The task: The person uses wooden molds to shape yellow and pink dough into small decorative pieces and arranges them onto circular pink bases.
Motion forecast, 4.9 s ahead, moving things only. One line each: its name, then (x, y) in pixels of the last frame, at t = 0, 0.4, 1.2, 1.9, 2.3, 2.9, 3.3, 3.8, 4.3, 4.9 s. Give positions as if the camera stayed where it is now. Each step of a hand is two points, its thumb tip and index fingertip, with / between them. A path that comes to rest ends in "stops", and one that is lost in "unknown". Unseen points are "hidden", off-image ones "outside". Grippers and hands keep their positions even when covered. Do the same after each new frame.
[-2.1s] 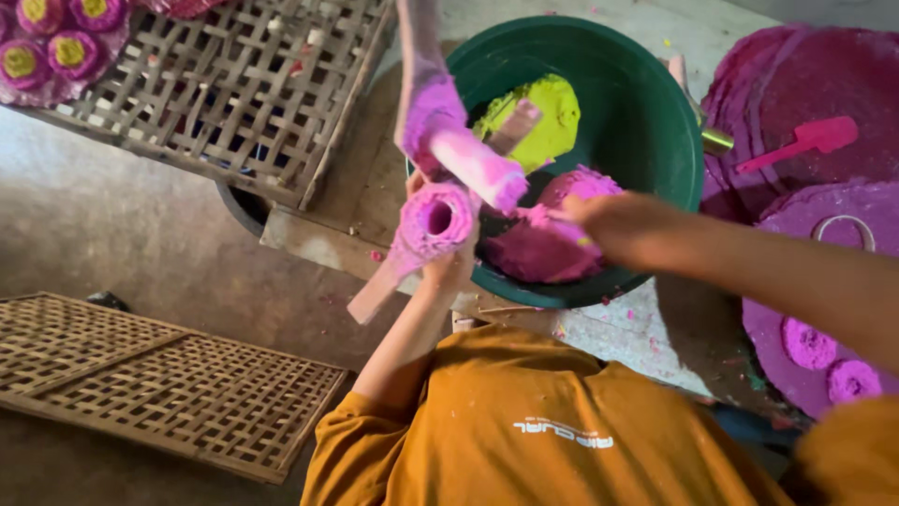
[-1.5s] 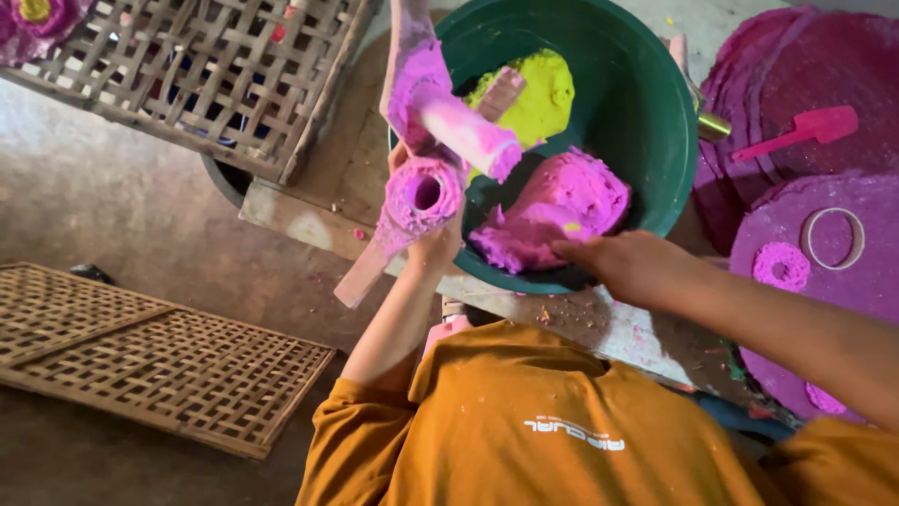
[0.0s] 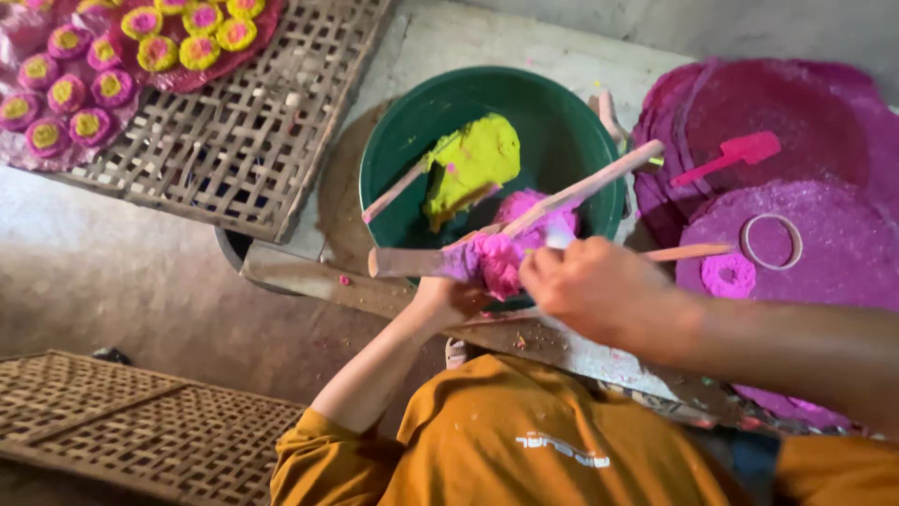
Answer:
wooden press mold with brass tube: (480, 261) (479, 244) (463, 240) (402, 210) (405, 185) (432, 208) (407, 186) (635, 313) (718, 363) outside
wooden plunger with white piston: (541, 218) (535, 192) (518, 178) (419, 128) (418, 101) (491, 121) (463, 89) (869, 347) (826, 388) outside
wooden spatula with pink dough residue: (639, 259) (639, 238) (683, 245) (581, 203) (506, 254) (547, 210) (542, 253) (524, 258) (507, 264) (507, 264)
left hand: (510, 282)/(507, 236) (509, 249)/(512, 229) (486, 234)/(491, 201) (438, 201)/(405, 152) (433, 179)/(385, 127) (436, 175)/(425, 120) (442, 198)/(428, 172) (657, 358)/(669, 326) (751, 415)/(763, 378) (687, 221)/(688, 205)
right hand: (560, 281)/(554, 267) (552, 261)/(551, 244) (569, 260)/(539, 226) (619, 240)/(605, 217) (529, 277)/(517, 248) (559, 237)/(547, 208) (571, 289)/(541, 258) (850, 386)/(878, 292) (817, 434)/(887, 337) outside

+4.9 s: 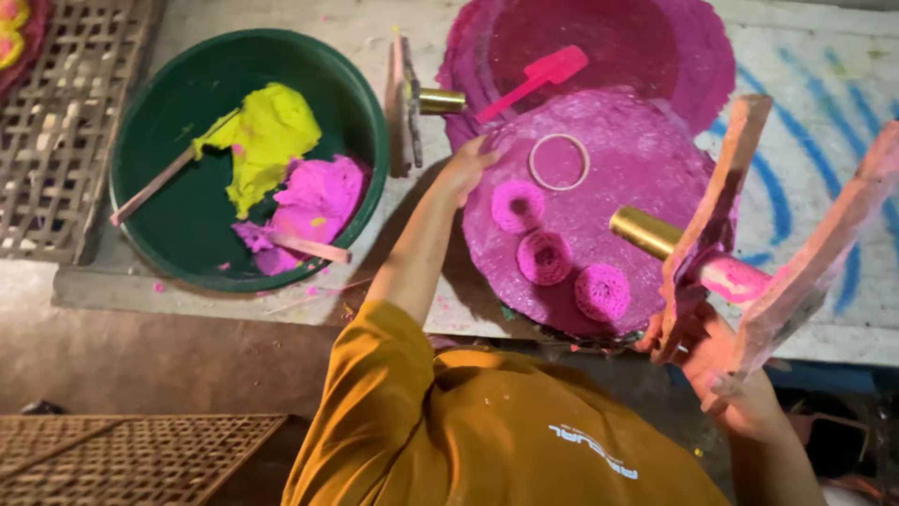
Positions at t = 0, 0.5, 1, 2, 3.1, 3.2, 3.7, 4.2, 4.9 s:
wooden press mold with brass tube: (691, 253) (679, 250) (544, 282) (561, 235) (634, 177) (658, 185) (689, 234) (698, 253) (699, 251)
wooden plunger with white piston: (780, 295) (770, 292) (608, 269) (605, 209) (694, 185) (729, 194) (753, 261) (759, 283) (749, 284)
thin pale shaping ring: (559, 162) (542, 218) (541, 221) (541, 221) (541, 221) (541, 221) (547, 226) (540, 219) (533, 226)
left hand: (501, 152)/(504, 134) (497, 269)/(516, 226) (471, 157)/(550, 136) (499, 119)/(519, 113) (540, 159)/(560, 149) (520, 210)/(537, 195) (512, 260)/(542, 259) (491, 221)/(492, 213) (511, 259)/(524, 185)
right hand: (714, 376)/(667, 312) (707, 367)/(662, 316) (655, 312)/(583, 333) (650, 244)/(636, 305) (725, 223)/(677, 272) (758, 257)/(673, 258) (761, 319)/(666, 278) (767, 337)/(672, 308) (751, 337)/(669, 295)

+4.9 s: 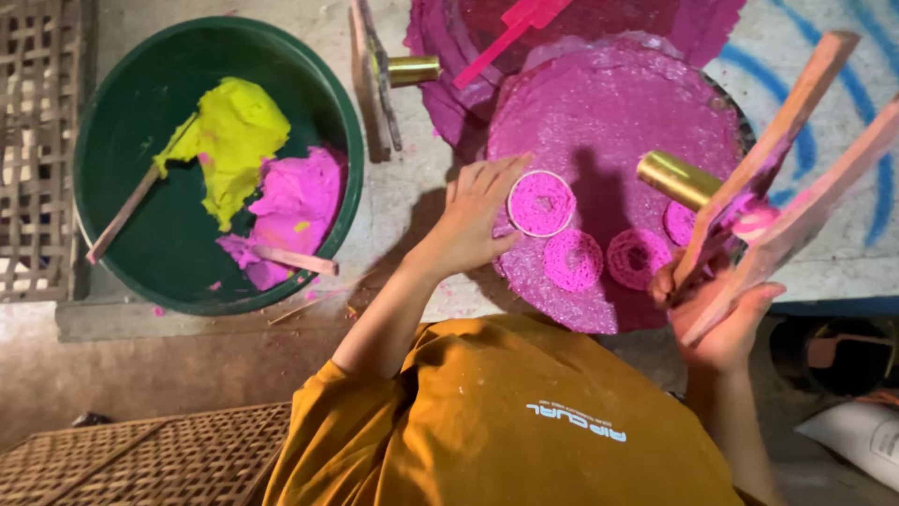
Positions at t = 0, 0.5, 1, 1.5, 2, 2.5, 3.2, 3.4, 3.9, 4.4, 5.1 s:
wooden press mold with brass tube: (728, 204) (756, 237) (748, 228) (742, 233) (746, 236) (747, 235) (619, 199) (607, 145) (597, 137) (579, 136) (712, 94)
wooden plunger with white piston: (787, 236) (817, 272) (805, 269) (802, 267) (807, 268) (806, 263) (671, 175) (649, 107) (629, 107) (603, 109) (759, 93)
thin pale shaping ring: (541, 204) (547, 202) (553, 203) (553, 205) (553, 202) (565, 131) (566, 144) stops
left hand: (521, 240)/(526, 159) (517, 226)/(535, 221) (529, 235)/(556, 174) (550, 246)/(570, 184) (542, 248)/(558, 161) (556, 168)/(557, 99) (537, 21)/(615, 31) outside/(542, 13) (493, 11)/(529, 33) (478, 0)/(513, 30) (577, 186)/(565, 104)
right hand: (792, 295)/(695, 254) (810, 329)/(732, 301) (804, 329)/(721, 275) (799, 323)/(719, 284) (795, 326)/(714, 281) (797, 328)/(713, 281) (707, 203)/(658, 236) (696, 127)/(678, 201) (668, 125)/(681, 185) (640, 131)/(645, 186) (794, 148)/(709, 171)

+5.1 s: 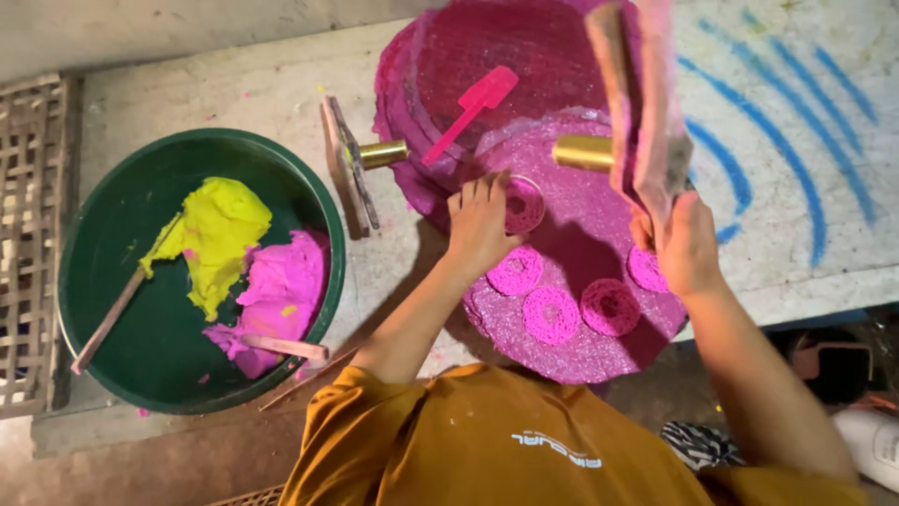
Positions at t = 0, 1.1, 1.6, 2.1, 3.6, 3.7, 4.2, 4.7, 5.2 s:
wooden press mold with brass tube: (625, 152) (517, 473) (278, 485) (98, 417) (229, 379) (222, 365) (180, 366) (117, 374) (110, 368)
wooden plunger with white piston: (663, 148) outside outside (49, 322) (255, 311) (245, 289) (188, 293) (72, 290) (57, 298)
wooden spatula with pink dough residue: (281, 346) (281, 346) (281, 346) (281, 346) (276, 338) (293, 322) (281, 312) (283, 312) (237, 328)
thin pale shaping ring: (515, 205) (563, 233) stops
left hand: (530, 240)/(505, 169) outside/(581, 466) outside/(341, 462) (149, 406)/(147, 389) (261, 377)/(221, 336) (256, 369)/(230, 342) (185, 354)/(188, 319) (146, 346)/(113, 330) (139, 348)/(119, 330)
right hand: (700, 193)/(640, 216) (640, 504)/(619, 417) outside/(484, 485) (238, 330)/(227, 309) (231, 403)/(208, 382) (249, 386)/(218, 369) (244, 367)/(228, 359) (298, 326)/(320, 341) (284, 349)/(213, 339)

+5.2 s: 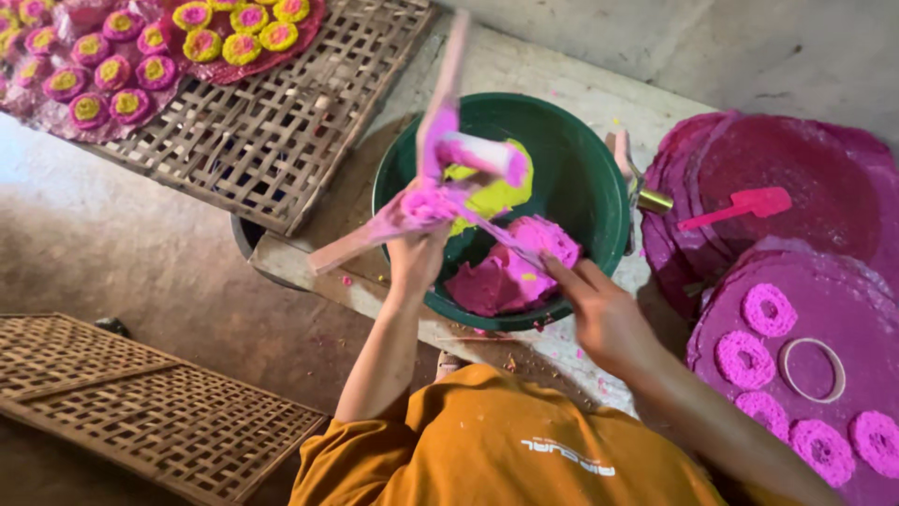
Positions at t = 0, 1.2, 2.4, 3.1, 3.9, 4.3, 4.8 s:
wooden press mold with brass tube: (417, 211) (457, 239) (413, 184) (589, 320) (797, 483) (857, 431) outside
wooden plunger with white piston: (438, 138) (522, 177) (431, 97) (714, 271) outside outside outside
wooden spatula with pink dough residue: (527, 253) (592, 245) (485, 235) (472, 264) stops
thin pale shaping ring: (812, 370) (812, 370) (812, 370) (812, 370) (812, 370) (826, 403) (771, 390)
left hand: (449, 213)/(445, 189) (484, 251)/(478, 195) (426, 189)/(405, 133) (568, 354)/(596, 339) outside (848, 429)/(892, 404) (885, 412)/(881, 362)
right hand: (577, 297)/(546, 252) (543, 259)/(539, 249) (496, 257)/(491, 223) (763, 274)/(687, 211) outside outside outside

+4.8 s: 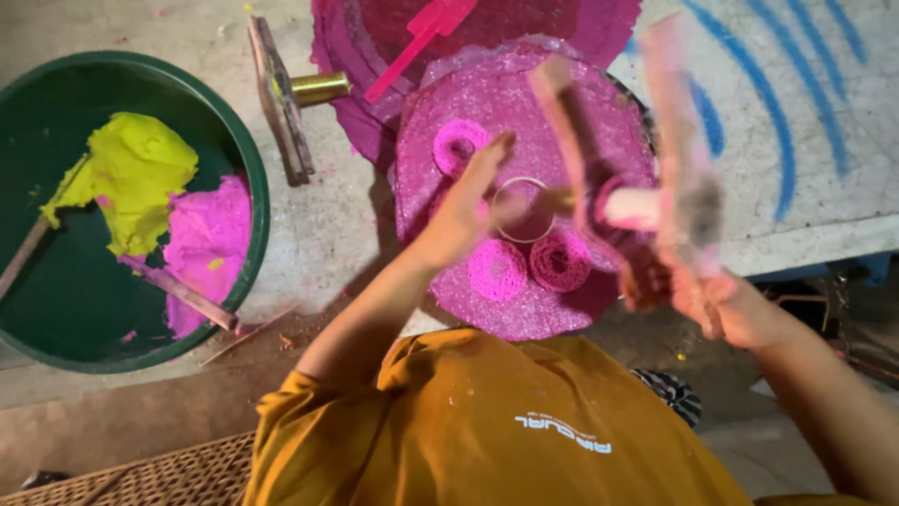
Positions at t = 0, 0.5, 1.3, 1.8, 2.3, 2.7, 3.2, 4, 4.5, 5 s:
wooden press mold with brass tube: (593, 200) (543, 250) (495, 212) (500, 178) (567, 219) (693, 217) (764, 234) (729, 203) (689, 221) (619, 217)
wooden plunger with white piston: (688, 211) (627, 227) (539, 177) (548, 159) (618, 192) (774, 237) (846, 265) (797, 230) (754, 254) (680, 230)
thin pale shaping ring: (521, 209) (521, 209) (521, 209) (521, 209) (521, 209) (520, 213) (551, 170) (522, 153) (518, 163) (527, 155)
round pink mesh base: (524, 194) (524, 194) (524, 194) (524, 194) (524, 194) (524, 194) (524, 194) (563, 196) (577, 192) (577, 192)
left hand: (532, 208)/(534, 146) (449, 181)/(483, 118) (393, 103)/(417, 91) (409, 69)/(434, 64) (475, 100)/(528, 88) (523, 254)/(516, 161) (544, 218)/(543, 124) (448, 252)/(424, 217) (498, 150)/(496, 132) (534, 89)/(541, 87)
right hand: (715, 285)/(619, 264) (705, 268)/(636, 293) (599, 198)/(570, 244) (586, 197)/(585, 232) (673, 226)/(654, 281) (809, 296)/(677, 270) (864, 328)/(727, 295) (812, 294)/(687, 254) (766, 317)/(662, 272) (698, 275)/(616, 264)

